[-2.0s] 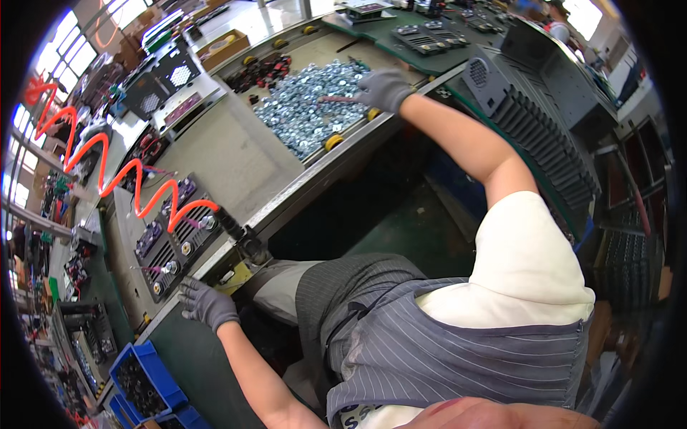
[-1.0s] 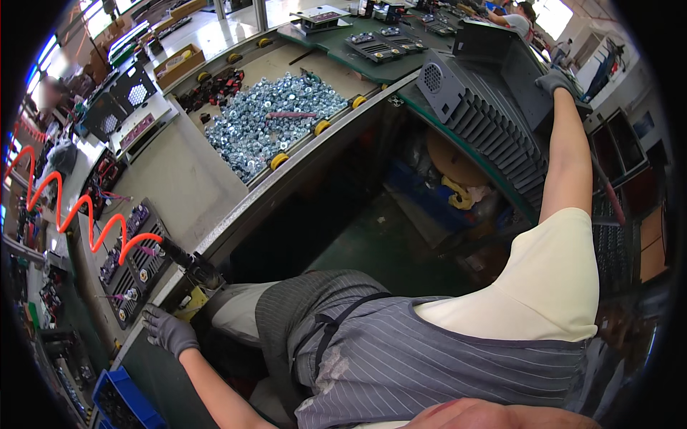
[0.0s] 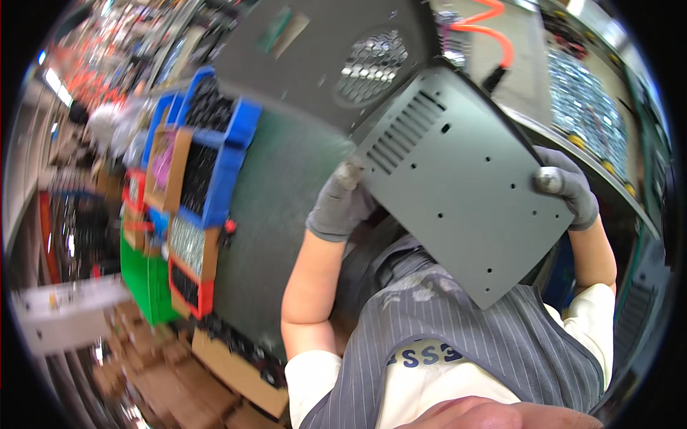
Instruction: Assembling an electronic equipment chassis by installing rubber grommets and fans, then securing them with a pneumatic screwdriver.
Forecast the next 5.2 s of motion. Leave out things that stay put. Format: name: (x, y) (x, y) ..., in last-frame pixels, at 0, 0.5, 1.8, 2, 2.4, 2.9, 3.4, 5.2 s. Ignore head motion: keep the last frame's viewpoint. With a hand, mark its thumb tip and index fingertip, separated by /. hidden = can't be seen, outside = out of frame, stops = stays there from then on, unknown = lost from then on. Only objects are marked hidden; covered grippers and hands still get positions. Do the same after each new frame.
gray bent metal chassis panel: (462, 182) (341, 186) (323, 133) (306, 141) stops
gray bent metal chassis panel: (322, 59) (200, 248) (302, 203) (298, 206) (293, 210) stops
left hand: (360, 150)/(394, 128) (204, 271)/(195, 258) (371, 249)/(335, 220) (372, 251)/(334, 220) (368, 257)/(305, 237) (366, 254)/(311, 234) (369, 252)/(321, 230) (366, 255)/(322, 229)
right hand: (550, 173)/(514, 152) (387, 141)/(366, 130) (366, 118)/(359, 94) (348, 166)/(337, 128) (287, 193)/(269, 158) (227, 118)/(201, 106) (214, 120)/(207, 114) (221, 99)/(200, 97)

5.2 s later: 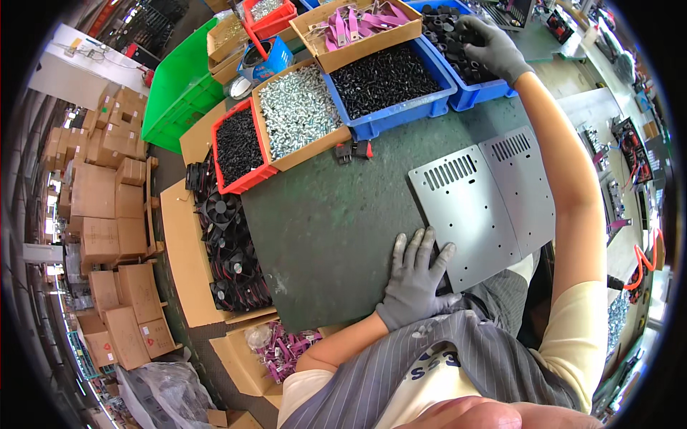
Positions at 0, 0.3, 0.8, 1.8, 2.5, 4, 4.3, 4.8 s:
black rubber grommet: hidden hidden hidden hidden (511, 189) (516, 184) (528, 189) (528, 189)
black rubber grommet: hidden hidden hidden (508, 183) (518, 182) hidden (540, 174) (537, 200)
left hand: (460, 297)/(452, 246) (457, 295)/(451, 241) (472, 248)/(455, 174) (474, 238)/(465, 178) (427, 195)/(415, 164) (423, 189)/(417, 167) (488, 187)/(485, 172) (491, 148)/(484, 132)
right hand: (472, 48)/(460, 23) (487, 108)/(474, 94) (485, 214)/(472, 180) (514, 200)/(517, 167) (538, 161)/(533, 152) (522, 190)/(517, 173) (543, 184)/(540, 166) (546, 212)/(553, 189)

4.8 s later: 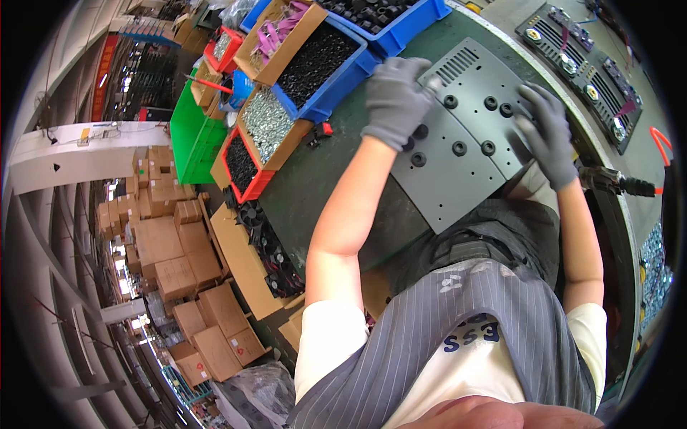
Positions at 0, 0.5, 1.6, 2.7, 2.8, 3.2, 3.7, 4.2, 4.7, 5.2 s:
pneumatic screwdriver: (605, 179) (605, 179) (595, 186) (544, 194) (528, 175) (511, 164) (524, 188) (502, 132) (485, 116) (436, 97)
handful of silver screws: hidden hidden (266, 126) (387, 195) (415, 204) (430, 214) (440, 217) (448, 221) hidden hidden
black rubber grommet: (408, 143) (408, 143) (408, 143) (408, 143) (408, 143) (408, 143) (408, 143) (408, 143) (415, 143) (392, 126)
left hand: (433, 79)/(421, 67) (269, 112)/(259, 108) (257, 112)/(261, 109) (373, 171)/(391, 160) (404, 176)/(423, 166) (426, 187)/(446, 177) (440, 189)/(461, 185) (447, 188)/(474, 187) (419, 146)/(417, 137) (403, 128)/(390, 113)
right hand: (530, 122)/(530, 94) (606, 208)/(606, 193) (603, 187)/(604, 167) (621, 165)/(598, 93) (594, 144)/(572, 80) (518, 192)/(492, 98) (540, 215)/(518, 144) (532, 173)/(450, 97) (537, 88)/(488, 45) (462, 77)/(437, 44)

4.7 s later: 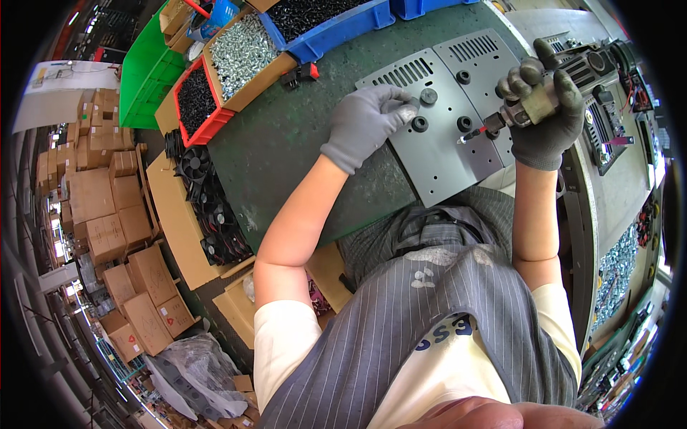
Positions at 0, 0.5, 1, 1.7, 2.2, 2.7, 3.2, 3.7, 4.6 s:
pneumatic screwdriver: (550, 94) (504, 61) (395, 20) (343, 16) (500, 56) (536, 86) (550, 110) (560, 134) (565, 114)
handful of silver screws: hidden hidden hidden hidden (347, 108) (376, 143) (410, 158) (425, 181) (428, 157)
black rubber grommet: (411, 105) (386, 83) (369, 96) (369, 90) stops
left hand: (415, 109)/(410, 101) (399, 87)/(385, 70) (385, 99)/(379, 82) (388, 93)/(376, 86) (345, 83)/(359, 80) (377, 112)/(386, 100) (409, 125)/(432, 125) (435, 139)/(463, 150) (442, 114)/(459, 125)
right hand: (571, 91)/(532, 38) (510, 52)/(483, 15) (380, 11)/outside (325, 47)/(322, 26) (493, 53)/(463, 12) (541, 84)/(508, 37) (564, 117)/(532, 46) (592, 154)/(561, 74) (594, 113)/(570, 68)

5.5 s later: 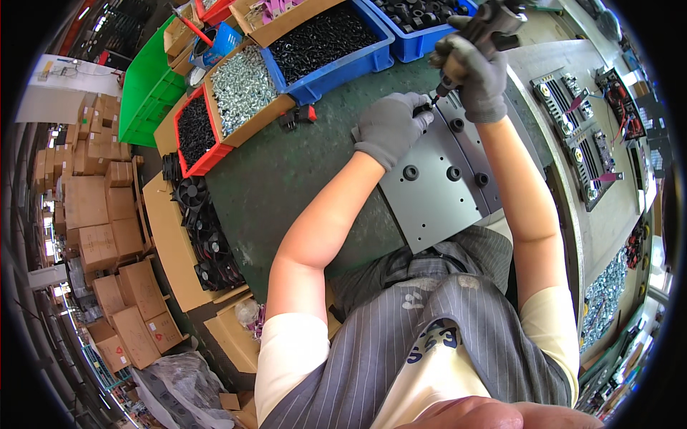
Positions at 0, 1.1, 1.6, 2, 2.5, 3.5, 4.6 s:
pneumatic screwdriver: (474, 45) (543, 138) (585, 191) (593, 184) (589, 196) (480, 39) (550, 153)
handful of silver screws: hidden (413, 183) (441, 201) (460, 198) (461, 208) hidden (413, 197)
black rubber grommet: (456, 125) (456, 125) (456, 125) (456, 125) (456, 125) (446, 100) (450, 103)
left hand: (431, 116)/(423, 101) (419, 147)/(436, 143) (450, 168)/(472, 169) (469, 167)/(491, 168) (479, 170)/(495, 179) (450, 107)/(441, 97) (417, 162)/(437, 158)
right hand: (458, 44)/(451, 23) (546, 142)/(531, 75) (591, 205)/(589, 138) (610, 192)/(603, 135) (605, 211)/(604, 151) (459, 38)/(455, 25) (577, 168)/(552, 95)

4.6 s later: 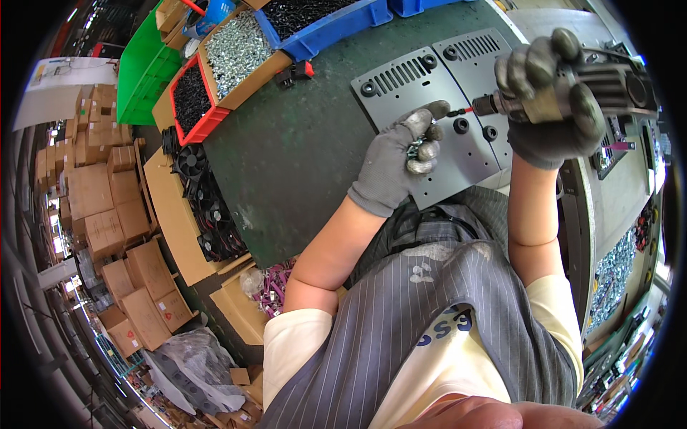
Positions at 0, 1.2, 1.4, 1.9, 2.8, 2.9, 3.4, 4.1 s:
pneumatic screwdriver: (558, 94) (575, 52) (544, 10) outside (597, 136) (590, 142) (582, 164) (572, 159)
handful of silver screws: (415, 150) hidden hidden hidden (427, 78) (422, 101) (414, 150) (410, 160)
black rubber grommet: hidden (490, 43) (490, 46) (490, 39) (512, 43) (512, 43) hidden hidden
left hand: (417, 113)/(440, 110) (489, 47)/(482, 36) (489, 47)/(482, 36) (498, 48)/(489, 39) (438, 51)/(453, 49) (429, 71)/(445, 68) (416, 127)/(437, 107) (411, 136)/(422, 117)
right hand: (589, 113)/(554, 35) (581, 41)/(572, 27) outside outside (588, 149)/(580, 101) (585, 148)/(574, 100) (602, 176)/(583, 97) (608, 168)/(590, 93)

